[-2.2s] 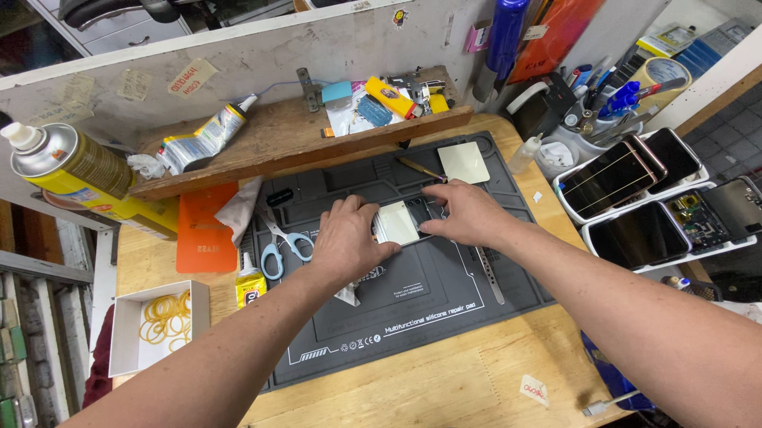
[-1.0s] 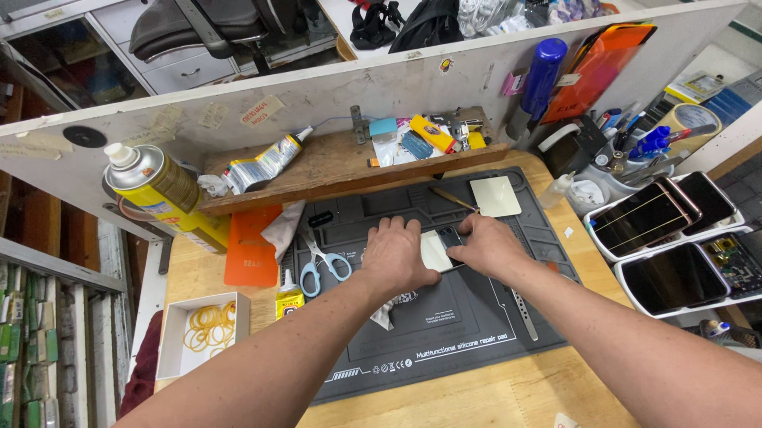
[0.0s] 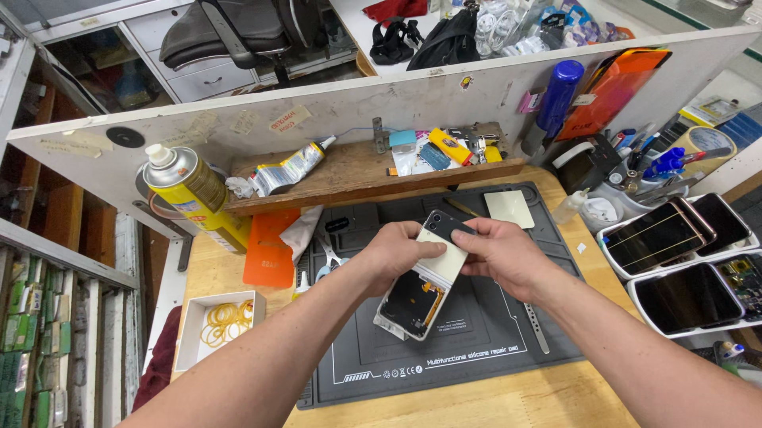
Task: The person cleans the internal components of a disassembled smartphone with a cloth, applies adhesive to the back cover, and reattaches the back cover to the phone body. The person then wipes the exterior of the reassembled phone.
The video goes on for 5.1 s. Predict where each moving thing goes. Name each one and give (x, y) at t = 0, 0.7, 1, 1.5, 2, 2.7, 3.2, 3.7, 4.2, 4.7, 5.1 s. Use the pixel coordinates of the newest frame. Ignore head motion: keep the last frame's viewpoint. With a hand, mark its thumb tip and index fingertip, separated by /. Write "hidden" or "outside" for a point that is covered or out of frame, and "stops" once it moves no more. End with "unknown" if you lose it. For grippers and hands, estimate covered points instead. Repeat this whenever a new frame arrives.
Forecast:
cream flip smartphone: (430, 277) (432, 294) (434, 292) (440, 292) (442, 290) (444, 279) (441, 277) (439, 275) (439, 279) (444, 282) (443, 286)
left hand: (443, 248)/(442, 247) (440, 247)/(442, 252) (439, 241)/(442, 246) (435, 236)/(438, 243) (426, 229)/(429, 239) (431, 249)/(431, 247) (425, 250)/(426, 249) (425, 241)/(428, 244) (427, 246)/(428, 245) (438, 249)/(441, 248) (428, 232)/(438, 244)
right hand: (456, 234)/(449, 234) (451, 241)/(443, 244) (456, 236)/(447, 243) (453, 230)/(445, 243) (446, 238)/(448, 252) (448, 239)/(442, 249) (442, 242)/(439, 253) (447, 239)/(440, 251) (447, 244)/(443, 254) (455, 241)/(447, 255) (454, 237)/(441, 253)

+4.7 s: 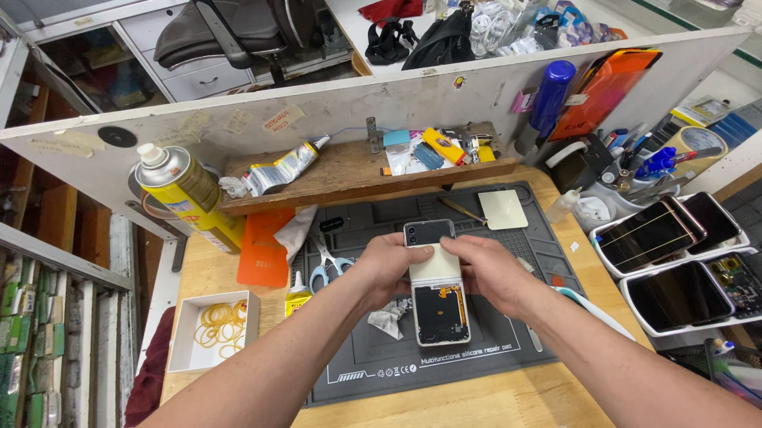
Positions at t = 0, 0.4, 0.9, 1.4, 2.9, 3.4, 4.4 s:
cream flip smartphone: (437, 281) (436, 285) (435, 282) (441, 286) (454, 273) (451, 277) (444, 275)
cream phone back cover: (502, 209) (502, 209) (502, 209) (502, 209) (526, 204) (486, 266) (429, 291)
left hand: (431, 248)/(434, 247) (420, 231)/(431, 243) (430, 255)/(432, 250) (438, 260)/(439, 256) (466, 254)/(460, 243) (409, 280)/(403, 271) (427, 328)/(400, 288)
right hand: (448, 240)/(440, 253) (446, 236)/(434, 252) (451, 237)/(442, 251) (455, 244)/(455, 241) (537, 201)/(547, 183) (505, 267)/(509, 259) (448, 290)/(451, 281)

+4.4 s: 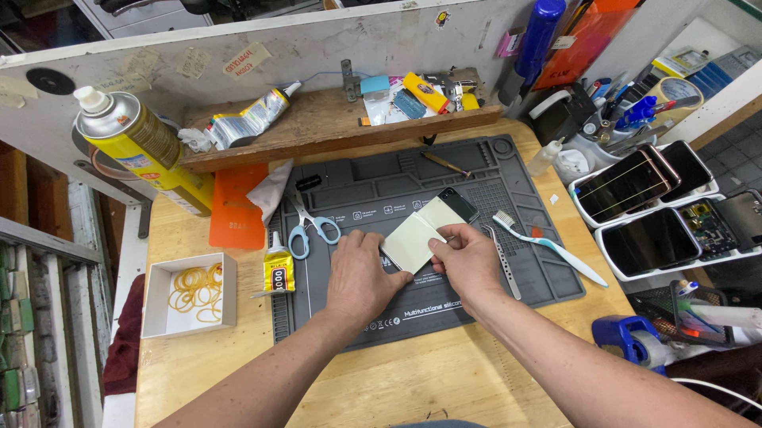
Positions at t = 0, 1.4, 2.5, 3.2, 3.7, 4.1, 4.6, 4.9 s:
cream flip smartphone: (426, 227) (427, 227) (429, 228) (429, 230) (431, 225) (433, 225) (442, 220) (424, 211)
cream phone back cover: (411, 244) (411, 244) (414, 243) (413, 244) (421, 240) (423, 238) (438, 245) (434, 246)
left hand: (410, 280)/(381, 241) (409, 277)/(382, 246) (408, 277)/(382, 244) (407, 276)/(382, 244) (422, 272)/(401, 234) (422, 267)/(400, 237) (448, 245)/(404, 216) (417, 212)/(423, 208)
right hand: (431, 242)/(433, 234) (426, 246)/(435, 239) (446, 238)/(450, 238) (440, 242)/(446, 242) (447, 239)/(451, 238) (446, 238)/(449, 240) (448, 232)/(442, 234) (445, 215)/(432, 216)

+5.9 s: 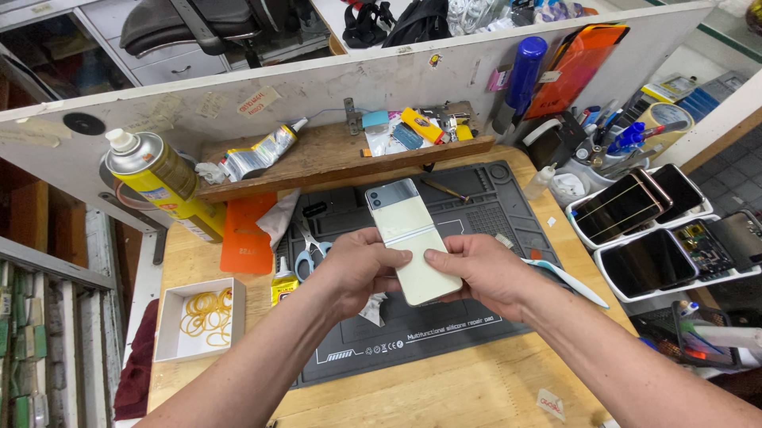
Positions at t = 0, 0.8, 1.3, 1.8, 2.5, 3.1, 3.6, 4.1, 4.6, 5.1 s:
cream flip smartphone: (411, 238) (399, 235) (399, 233) (407, 236) (412, 245) (410, 240) (417, 240) (414, 248) (397, 252) (326, 267)
cream phone back cover: (424, 267) (415, 265) (414, 262) (421, 266) (425, 276) (423, 271) (430, 271) (427, 279) (407, 284) (327, 301)
left hand: (408, 252)/(410, 241) (408, 261)/(408, 245) (408, 254)/(409, 245) (393, 231)/(406, 232) (404, 234)/(412, 230) (395, 214)/(405, 216) (396, 217)/(410, 222) (388, 212)/(404, 224) (390, 260)/(396, 238) (317, 276)/(332, 254)
right hand: (429, 253)/(420, 263) (418, 250)/(408, 261) (423, 258)/(415, 269) (429, 259)/(418, 267) (429, 268)/(419, 266) (431, 262)/(421, 265) (438, 261)/(426, 264) (435, 268)/(422, 269) (416, 272)/(404, 278) (365, 302)/(368, 295)

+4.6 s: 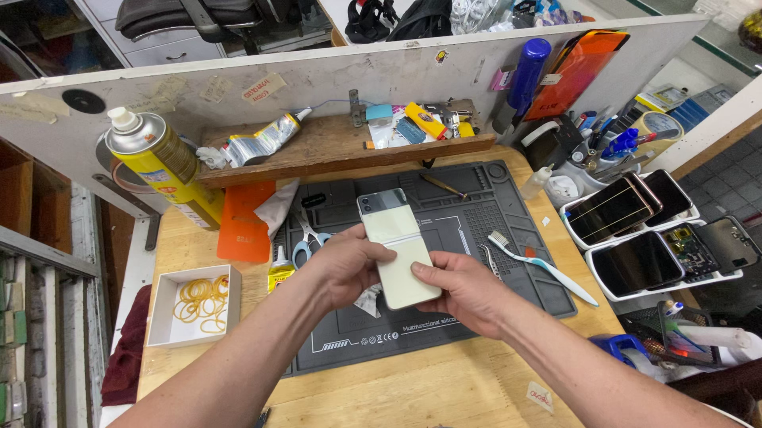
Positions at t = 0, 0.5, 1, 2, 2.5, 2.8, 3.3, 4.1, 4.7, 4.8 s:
cream flip smartphone: (399, 243) (328, 255) (354, 269) (211, 288) (174, 272) (203, 266) (224, 268) (381, 270) (394, 261) (389, 255)
cream phone back cover: (408, 273) (328, 289) (346, 307) (203, 327) (158, 311) (186, 303) (210, 307) (368, 311) (391, 301) (384, 294)
small crumpled white cloth: (368, 302) (362, 301) (406, 258) (128, 181) outside outside (50, 144) (356, 237) (425, 205) (420, 207)
left hand: (392, 250)/(398, 229) (319, 263)/(334, 242) (345, 275)/(367, 253) (199, 284)/(227, 269) (157, 284)/(199, 256) (186, 276)/(224, 248) (208, 275)/(245, 245) (375, 275)/(395, 251) (396, 243)/(404, 233) (389, 233)/(399, 224)
right hand: (418, 262)/(405, 268) (365, 291)/(368, 285) (412, 247)/(414, 235) (182, 174)/(182, 161) (47, 127)/(36, 118) (53, 125)/(41, 115) (124, 136)/(125, 115) (377, 245)/(373, 237) (425, 200)/(427, 195) (419, 199)/(419, 196)

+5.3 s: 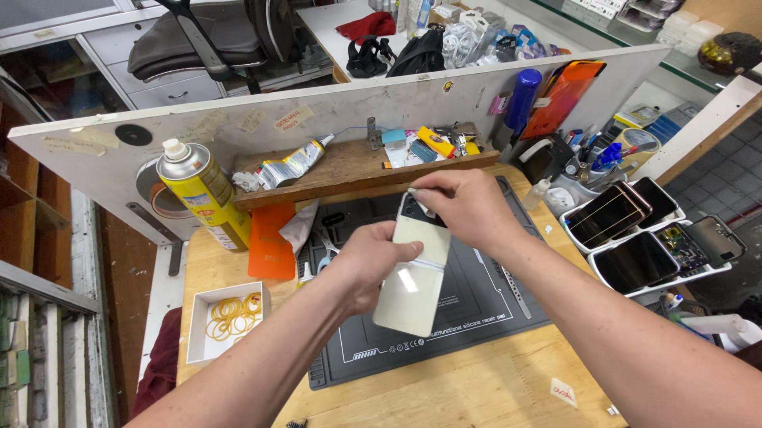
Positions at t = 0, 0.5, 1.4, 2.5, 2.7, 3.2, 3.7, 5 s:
cream flip smartphone: (417, 263) (411, 259) (400, 226) (407, 237) (396, 225) (403, 236) (391, 232) (431, 242)
cream phone back cover: (410, 298) (406, 294) (410, 258) (419, 268) (405, 253) (414, 264) (404, 253) (404, 258)
small crumpled white cloth: (412, 193) (409, 193) (426, 226) (410, 233) (407, 259) (416, 250) (414, 273) (454, 209)
left hand: (424, 243)/(428, 239) (418, 242)/(422, 236) (394, 212)/(400, 207) (393, 218)/(406, 216) (380, 210)/(394, 208) (385, 219)/(399, 219) (374, 226)/(383, 228) (400, 211)/(423, 225)
right hand: (420, 195)/(418, 187) (416, 195)/(415, 186) (423, 224)/(425, 222) (413, 239)/(415, 231) (412, 260)/(413, 253) (419, 261)/(417, 253) (424, 284)/(420, 268) (458, 211)/(456, 213)

